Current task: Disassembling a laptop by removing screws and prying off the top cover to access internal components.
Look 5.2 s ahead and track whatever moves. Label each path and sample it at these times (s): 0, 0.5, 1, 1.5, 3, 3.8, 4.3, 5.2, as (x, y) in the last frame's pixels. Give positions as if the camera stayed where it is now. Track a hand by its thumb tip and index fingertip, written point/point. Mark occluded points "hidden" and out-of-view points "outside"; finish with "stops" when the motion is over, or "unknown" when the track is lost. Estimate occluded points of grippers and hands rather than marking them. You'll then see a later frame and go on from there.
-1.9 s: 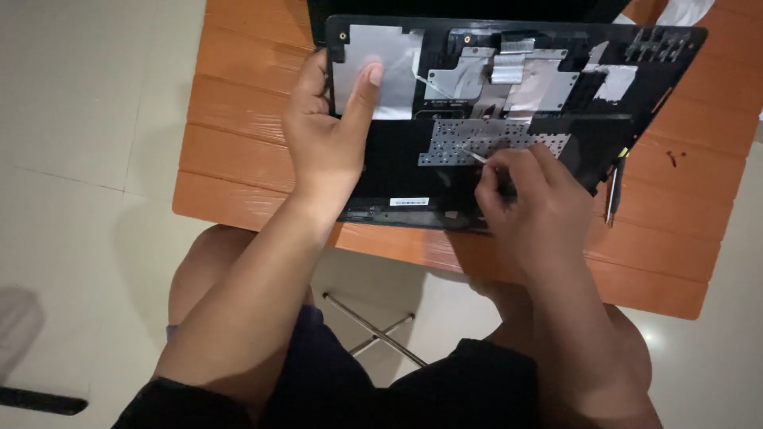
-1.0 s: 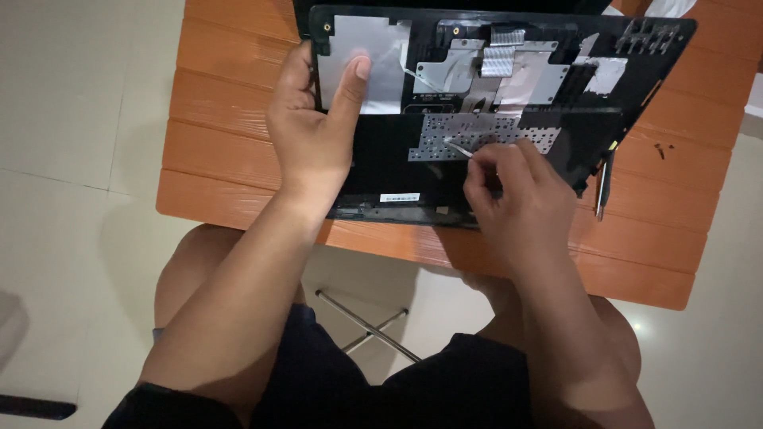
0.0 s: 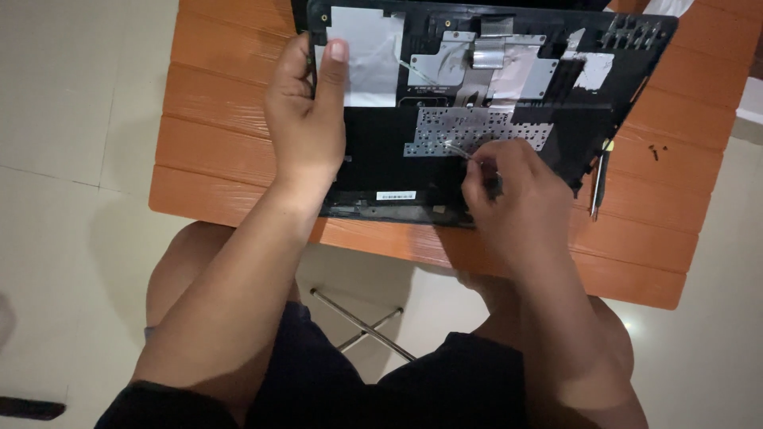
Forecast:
metal tweezers: (465, 155) (462, 154) (466, 153) (465, 154) (485, 151) (484, 154) (494, 152) (502, 151)
left hand: (335, 47)/(347, 40) (336, 50)/(345, 38) (338, 49)/(345, 45) (337, 49)/(347, 45) (336, 48)/(345, 46) (336, 49)/(346, 45) (336, 50)/(343, 40) (336, 47)/(342, 65)
right hand: (476, 163)/(481, 159) (478, 165)/(477, 163) (478, 164)/(480, 161) (477, 162)/(481, 161) (497, 162)/(500, 159) (497, 160)/(501, 160) (509, 164)/(510, 159) (518, 161)/(520, 158)

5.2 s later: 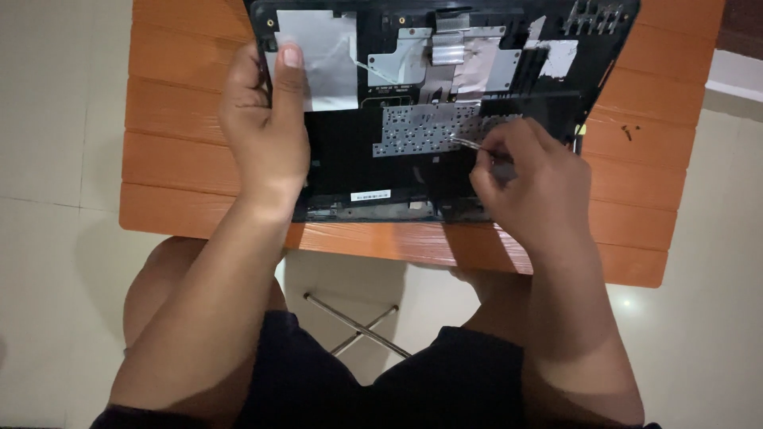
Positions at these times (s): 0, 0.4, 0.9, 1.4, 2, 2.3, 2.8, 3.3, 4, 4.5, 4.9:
metal tweezers: (473, 145) (472, 146) (483, 145) (493, 143) (490, 143) (499, 143) (500, 142) (512, 142) (528, 144) (521, 143) (529, 143)
left hand: (286, 52)/(297, 69) (285, 51)/(296, 64) (288, 51)/(295, 45) (289, 50)/(298, 55) (288, 50)/(297, 50) (289, 50)/(300, 52) (290, 50)/(300, 56) (290, 51)/(298, 67) (289, 50)/(294, 57) (293, 52)/(297, 48) (292, 52)/(296, 50)
right hand: (490, 154)/(491, 152) (495, 153)/(491, 154) (499, 155)/(498, 152) (511, 158)/(511, 150) (507, 155)/(506, 154) (518, 157)/(516, 151) (518, 157)/(514, 150) (531, 157)/(529, 152) (541, 155)/(541, 149) (536, 156)/(536, 150) (544, 156)/(545, 149)

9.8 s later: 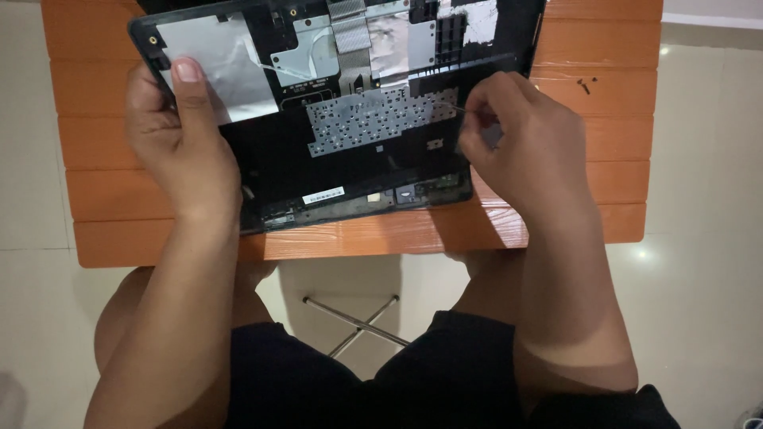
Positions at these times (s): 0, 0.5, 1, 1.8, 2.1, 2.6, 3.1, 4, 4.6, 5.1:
metal tweezers: (460, 110) (462, 109) (474, 109) (472, 108) (473, 109) stops
left hand: (178, 67)/(193, 61) (179, 67)/(194, 68) (177, 66)/(196, 60) (178, 67)/(195, 73) (178, 66)/(194, 65) (177, 68)/(194, 66) (177, 66)/(194, 65) (179, 66)/(193, 63) (179, 70)/(195, 70) (177, 68)/(194, 82)
right hand: (479, 122)/(475, 115) (479, 129)/(480, 114) (488, 123)/(487, 113) (489, 121)/(486, 113) (489, 122)/(485, 112) (501, 120)/(496, 110) (496, 118)/(494, 108) (498, 122)/(495, 114) (498, 121)/(494, 111) (501, 118)/(488, 114)

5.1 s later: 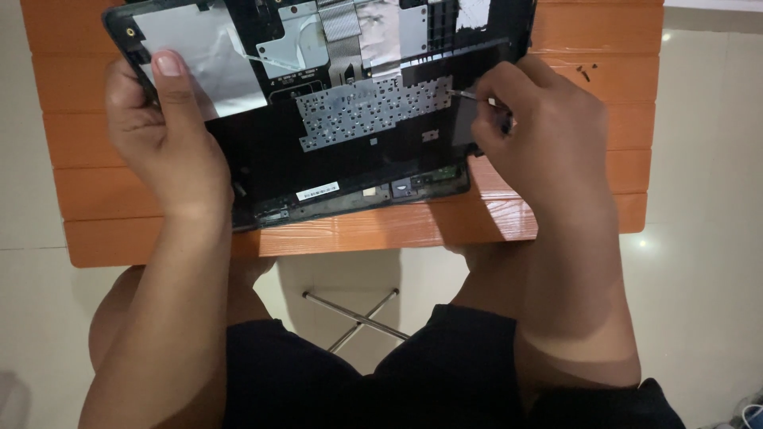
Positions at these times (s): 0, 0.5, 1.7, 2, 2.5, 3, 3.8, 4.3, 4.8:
metal tweezers: (475, 97) (473, 99) (455, 102) (455, 103) (444, 107) stops
left hand: (159, 61)/(178, 76) (159, 60)/(177, 62) (159, 61)/(180, 63) (159, 62)/(179, 70) (159, 64)/(179, 72) (157, 61)/(178, 60) (162, 60)/(184, 72) (161, 59)/(180, 77) (163, 58)/(183, 68)
right hand: (498, 107)/(485, 103) (494, 113)/(486, 107) (477, 116)/(471, 111) (481, 117)/(474, 110) (465, 113)/(459, 109) (466, 114)/(454, 119) (468, 121)/(453, 113) (461, 121)/(454, 113) (460, 123)/(453, 119)

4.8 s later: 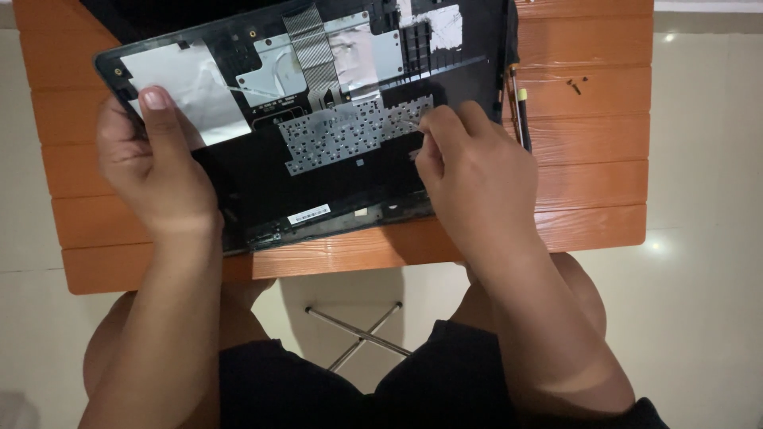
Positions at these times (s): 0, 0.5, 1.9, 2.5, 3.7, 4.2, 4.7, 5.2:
metal tweezers: (417, 124) (416, 125) (421, 125) (418, 128) (428, 139) (424, 139) (427, 128) (427, 119)
left hand: (144, 92)/(167, 101) (143, 91)/(167, 110) (147, 92)/(164, 94) (147, 94)/(166, 100) (144, 90)/(162, 94) (144, 95)/(159, 87) (145, 96)/(161, 92) (145, 95)/(162, 102)

